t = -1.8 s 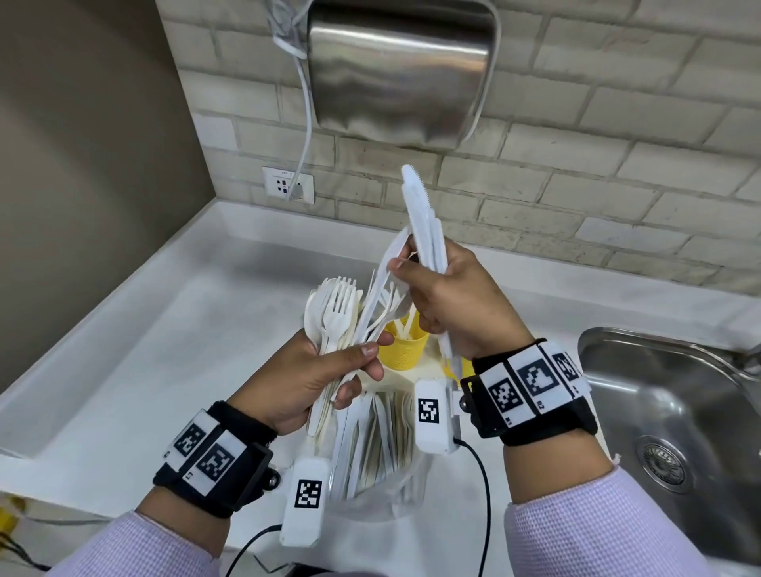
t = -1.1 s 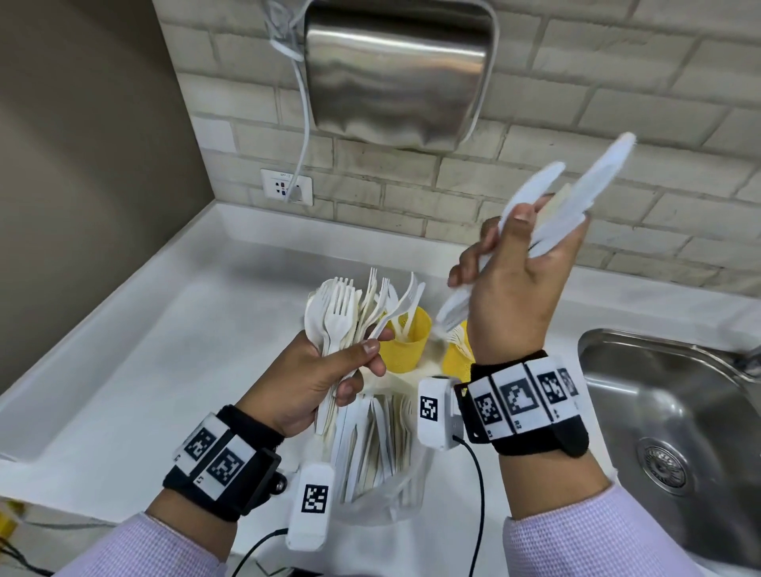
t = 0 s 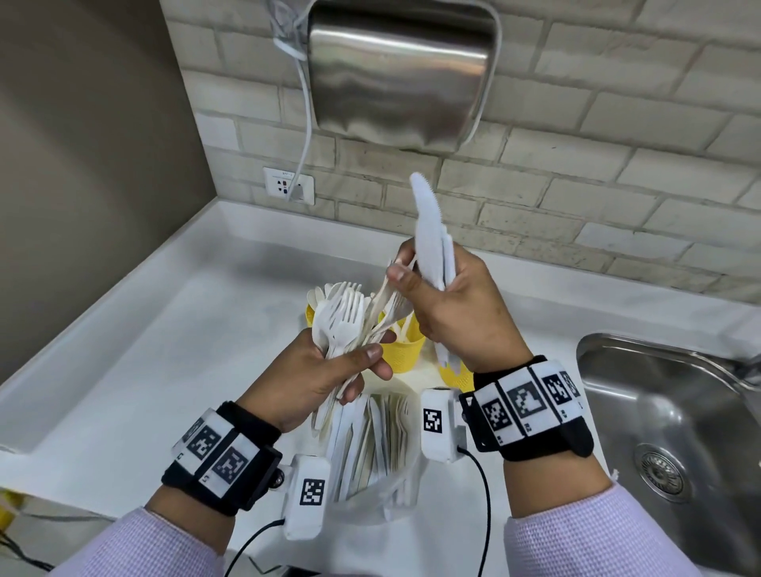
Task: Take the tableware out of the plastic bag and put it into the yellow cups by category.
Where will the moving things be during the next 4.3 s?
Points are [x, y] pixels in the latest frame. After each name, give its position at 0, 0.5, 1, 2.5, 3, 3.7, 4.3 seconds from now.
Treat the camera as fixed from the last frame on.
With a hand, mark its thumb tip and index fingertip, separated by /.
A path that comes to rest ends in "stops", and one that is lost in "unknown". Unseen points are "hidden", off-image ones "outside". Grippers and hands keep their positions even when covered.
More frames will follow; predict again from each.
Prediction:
bunch of white plastic knives: [435, 264] [431, 268] [532, 268] [441, 295] [476, 295] [443, 297] [403, 302]
bunch of plastic cutlery with white spoons: [341, 347] [349, 351] [348, 355] [356, 358] [344, 342] [338, 313] [347, 305]
left hand: [376, 344]/[387, 336] [383, 352]/[396, 345] [383, 353]/[397, 347] [381, 309]/[385, 323] [379, 320]/[378, 342] [365, 299]/[363, 316] [372, 292]/[368, 308]
right hand: [394, 267]/[402, 269] [396, 286]/[409, 296] [529, 226]/[513, 229] [398, 278]/[400, 315] [446, 291]/[435, 324] [428, 284]/[423, 306] [382, 300]/[394, 312]

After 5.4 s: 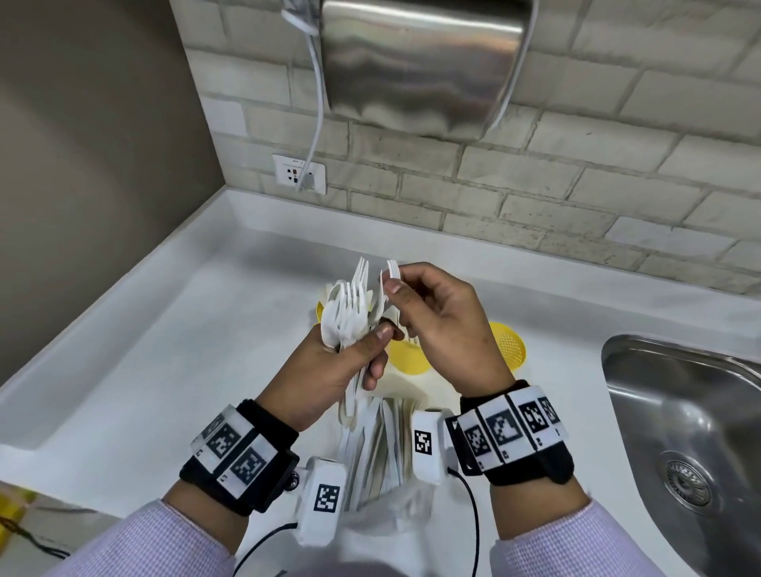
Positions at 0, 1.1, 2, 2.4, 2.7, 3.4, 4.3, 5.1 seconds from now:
bunch of plastic cutlery with white spoons: [354, 333] [308, 327] [321, 325] [322, 327] [323, 326] [333, 326] [329, 331] [307, 328]
bunch of white plastic forks: hidden [343, 288] [346, 279] [354, 279] [373, 279] [375, 275] [433, 259] [376, 302]
left hand: [382, 322]/[395, 340] [331, 326]/[332, 341] [326, 342]/[337, 337] [336, 335]/[345, 347] [344, 323]/[350, 338] [333, 340]/[334, 353] [353, 330]/[352, 335] [341, 319]/[349, 327]
right hand: [392, 283]/[386, 286] [322, 314]/[322, 321] [340, 275]/[329, 300] [358, 273]/[343, 295] [393, 249]/[376, 285] [348, 266]/[359, 274] [429, 243]/[423, 240] [332, 303]/[341, 312]

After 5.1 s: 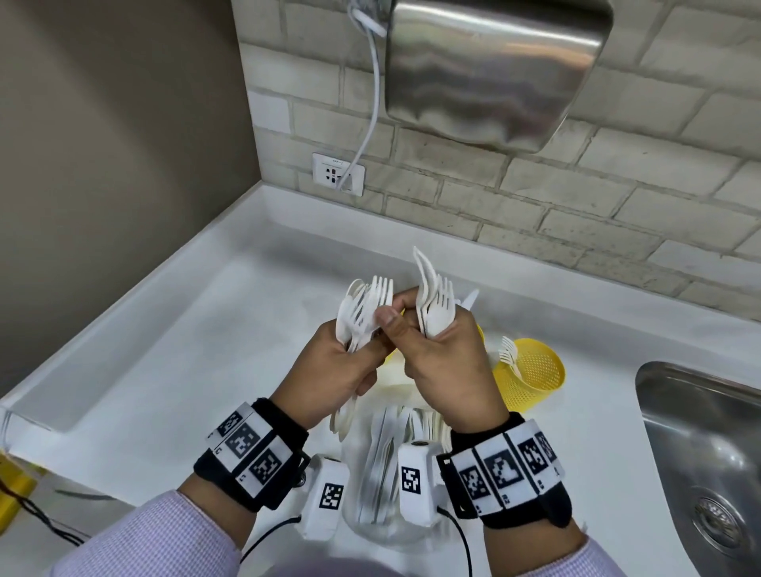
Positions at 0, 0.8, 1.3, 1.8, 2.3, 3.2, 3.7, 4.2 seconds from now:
bunch of plastic cutlery with white spoons: [358, 333] [374, 331] [360, 327] [356, 325] [369, 330] [368, 337] [374, 338] [383, 339]
bunch of white plastic forks: [434, 312] [465, 302] [557, 262] [459, 301] [492, 287] [443, 307] [485, 289] [487, 292]
left hand: [395, 327]/[399, 335] [411, 335]/[404, 323] [405, 321]/[381, 343] [394, 319]/[396, 338] [406, 335]/[392, 356] [413, 347]/[406, 324] [411, 343]/[392, 365] [415, 350]/[399, 365]
right hand: [388, 309]/[396, 320] [428, 286]/[443, 307] [510, 252]/[512, 266] [402, 287]/[403, 294] [472, 259]/[452, 273] [405, 312]/[396, 300] [441, 273]/[442, 277] [445, 274]/[448, 287]

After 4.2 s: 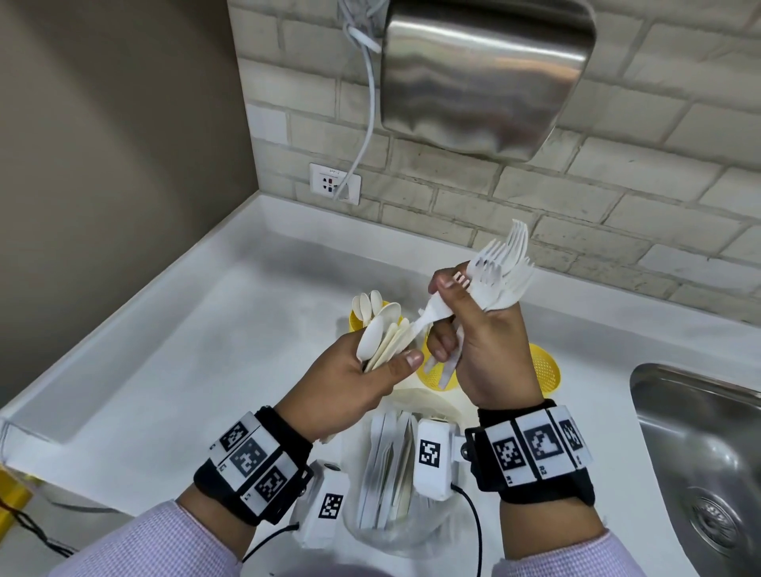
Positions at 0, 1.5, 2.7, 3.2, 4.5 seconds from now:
bunch of plastic cutlery with white spoons: [382, 343] [354, 345] [364, 363] [363, 362] [479, 345]
bunch of white plastic forks: [482, 295] [535, 291] [464, 320] [578, 331] [538, 361]
bunch of cream plastic knives: hidden [360, 345] [368, 373] [370, 371] [484, 357]
left hand: [413, 353]/[398, 368] [380, 315]/[399, 335] [393, 344]/[405, 345] [391, 334]/[412, 340] [517, 335]/[544, 335]
right hand: [441, 279]/[444, 291] [484, 247]/[473, 275] [428, 296]/[425, 304] [543, 293]/[535, 318] [459, 419]/[448, 410]

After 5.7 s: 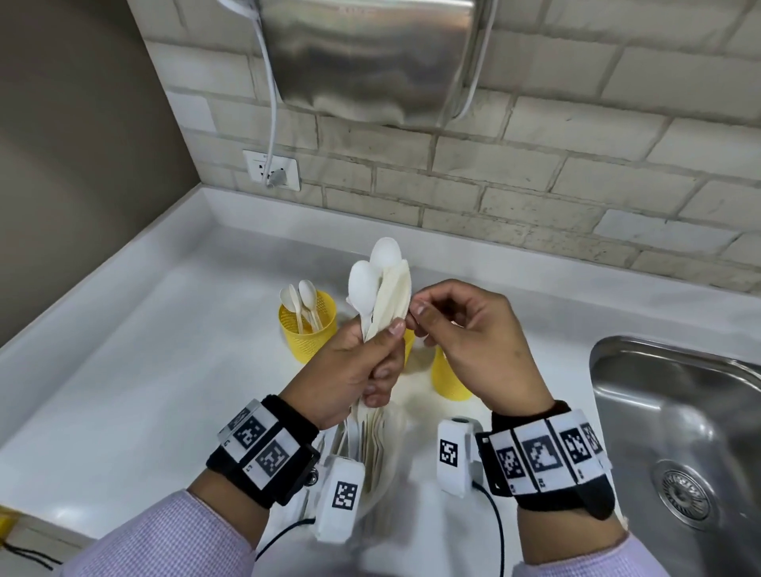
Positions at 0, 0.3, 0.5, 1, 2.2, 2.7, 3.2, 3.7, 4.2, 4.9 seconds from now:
bunch of plastic cutlery with white spoons: [377, 318] [373, 322] [370, 322] [376, 326] [396, 328] [399, 333] [382, 356] [374, 349] [344, 332] [303, 315]
bunch of cream plastic knives: [388, 309] [386, 309] [383, 309] [411, 313] [521, 288] [473, 316] [486, 338] [534, 345] [433, 339] [453, 337]
left hand: [400, 321]/[409, 341] [394, 325]/[407, 345] [395, 321]/[409, 335] [398, 328]/[418, 342] [417, 338]/[433, 356] [423, 339]/[431, 369] [401, 368]/[407, 394] [386, 362]/[403, 375] [365, 350]/[384, 362] [311, 322]/[341, 337]
right hand: [417, 307]/[412, 309] [409, 304]/[408, 310] [421, 297]/[420, 305] [423, 291]/[429, 300] [490, 269]/[491, 280] [439, 309]/[443, 315] [476, 308]/[469, 325] [552, 303]/[538, 312] [384, 313]/[390, 317] [488, 296]/[461, 301]

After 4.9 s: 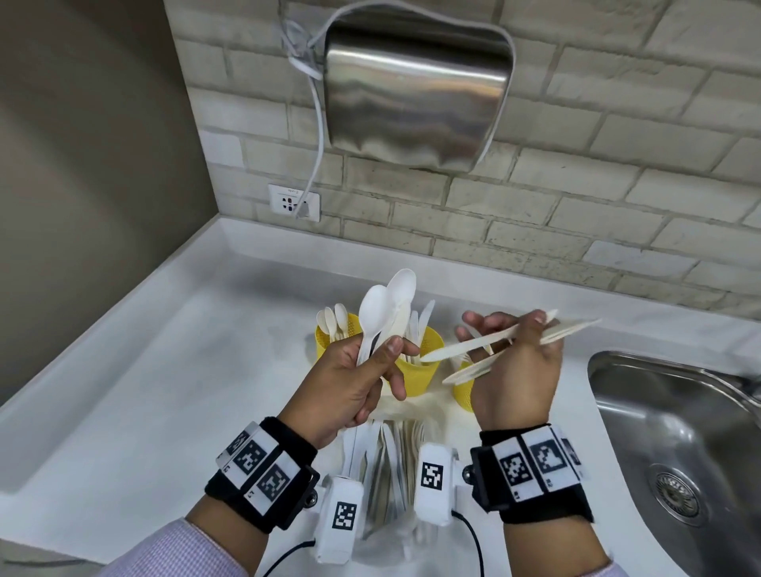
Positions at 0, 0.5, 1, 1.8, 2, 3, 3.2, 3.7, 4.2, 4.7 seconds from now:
bunch of plastic cutlery with white spoons: [379, 330] [382, 327] [374, 322] [380, 319] [381, 322] [389, 333] [385, 339] [344, 292] [345, 325] [345, 325]
bunch of cream plastic knives: [509, 345] [455, 335] [456, 327] [456, 336] [500, 316] [420, 313] [410, 315] [473, 282] [422, 330] [422, 330]
left hand: [390, 335]/[411, 349] [398, 333]/[413, 345] [391, 330]/[407, 338] [388, 323]/[410, 346] [386, 325]/[405, 357] [403, 352]/[388, 355] [394, 352]/[388, 353] [351, 292]/[343, 274] [350, 312]/[339, 284] [344, 352]/[349, 349]
right hand: [537, 309]/[514, 315] [417, 316]/[418, 325] [423, 308]/[424, 318] [458, 301]/[441, 317] [523, 286]/[503, 300] [405, 311]/[412, 330] [390, 317]/[402, 329] [465, 265]/[463, 282] [419, 308]/[429, 296] [421, 373]/[415, 360]

